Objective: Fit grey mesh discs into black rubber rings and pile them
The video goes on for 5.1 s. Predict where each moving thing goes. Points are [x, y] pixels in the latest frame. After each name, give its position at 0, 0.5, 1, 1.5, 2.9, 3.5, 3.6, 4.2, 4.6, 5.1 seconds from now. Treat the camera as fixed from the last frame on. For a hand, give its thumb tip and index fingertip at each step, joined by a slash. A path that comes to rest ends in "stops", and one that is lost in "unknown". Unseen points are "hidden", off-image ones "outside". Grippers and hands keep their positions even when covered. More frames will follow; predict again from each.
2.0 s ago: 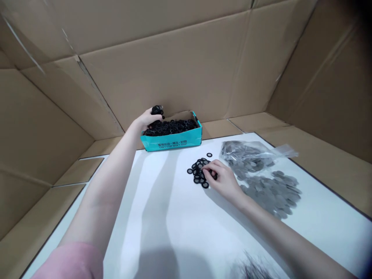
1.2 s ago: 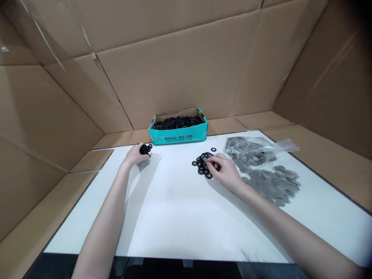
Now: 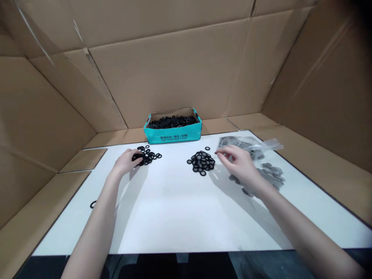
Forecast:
black rubber ring: hidden hidden hidden [133, 155] [191, 171] stops
left hand: [141, 158]/[141, 154] [135, 157]/[136, 155] [139, 156]/[140, 154] [136, 153]/[137, 155] [193, 175]/[189, 170] [192, 173]/[191, 172] [191, 173]/[192, 173] [191, 175]/[193, 169] [189, 174]/[190, 169] [188, 175]/[188, 174]
right hand: [220, 155]/[216, 158] [242, 164]/[239, 167] [248, 176]/[247, 174] [246, 173]/[248, 175] [195, 167]/[195, 170] [192, 173]/[195, 177] stops

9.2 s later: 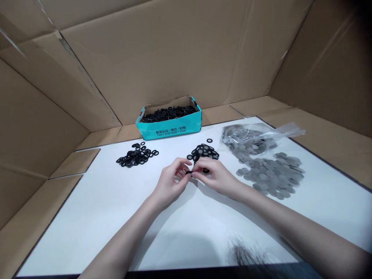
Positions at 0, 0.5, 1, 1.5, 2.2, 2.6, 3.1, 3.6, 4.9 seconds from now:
left hand: [189, 175]/[191, 167] [189, 176]/[190, 172] [190, 175]/[191, 172] [190, 175]/[191, 169] [195, 179]/[191, 163] [194, 180]/[195, 167] [193, 179]/[196, 164] [190, 175]/[196, 163] [142, 155]/[145, 154]
right hand: [194, 173]/[196, 177] [193, 173]/[197, 179] [193, 173]/[196, 179] [194, 172]/[196, 176] [192, 170]/[200, 178] [189, 175]/[196, 179] [189, 173]/[190, 175] [190, 170]/[195, 173] [255, 158]/[257, 162]

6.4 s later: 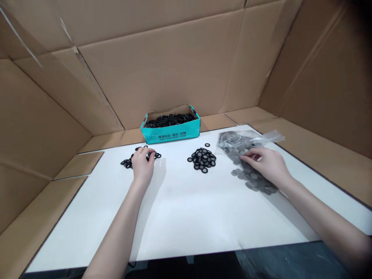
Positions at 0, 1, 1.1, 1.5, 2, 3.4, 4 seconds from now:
black rubber ring: [148, 156] [180, 162] [184, 163] [189, 166] [190, 169] stops
grey mesh disc: [241, 157] [195, 160] [189, 160] [190, 164] [190, 167] stops
left hand: [152, 153]/[154, 153] [180, 162]/[180, 160] [183, 164]/[182, 161] [191, 170]/[187, 165] [191, 168]/[188, 165] [184, 172]/[188, 167] [189, 170]/[189, 167]
right hand: [242, 157]/[245, 160] [197, 159]/[199, 161] [188, 160]/[190, 163] [189, 163]/[193, 163] [190, 166]/[192, 171] [190, 171]/[191, 173] [190, 170]/[191, 174]

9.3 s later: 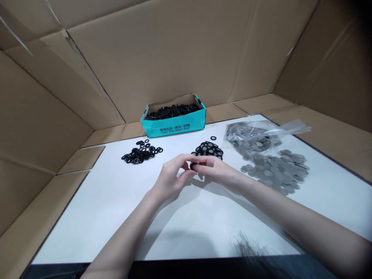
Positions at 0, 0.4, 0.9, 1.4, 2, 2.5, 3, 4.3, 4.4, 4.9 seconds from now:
black rubber ring: [194, 164] [202, 150] [206, 148] hidden hidden hidden hidden hidden hidden hidden
grey mesh disc: [194, 164] [202, 150] [206, 148] hidden hidden hidden hidden hidden hidden hidden
black rubber ring: hidden hidden hidden hidden hidden hidden [150, 155] [183, 159] [186, 160] [192, 164]
grey mesh disc: hidden hidden hidden hidden hidden hidden [254, 154] [188, 157] [190, 157] [193, 164]
left hand: [193, 170]/[197, 161] [177, 156]/[179, 145] [153, 150]/[155, 143] [152, 154]/[155, 150] [150, 152]/[151, 150] [150, 155]/[151, 149] [148, 155]/[151, 150] [181, 160]/[183, 155] [186, 163]/[186, 156] [195, 170]/[194, 160]
right hand: [190, 168]/[190, 171] [202, 153]/[202, 155] [207, 150]/[203, 151] [210, 145]/[211, 150] [262, 155]/[259, 154] [256, 155]/[255, 157] [255, 157]/[255, 155] [188, 157]/[189, 159] [190, 158]/[190, 160] [192, 162]/[194, 164]

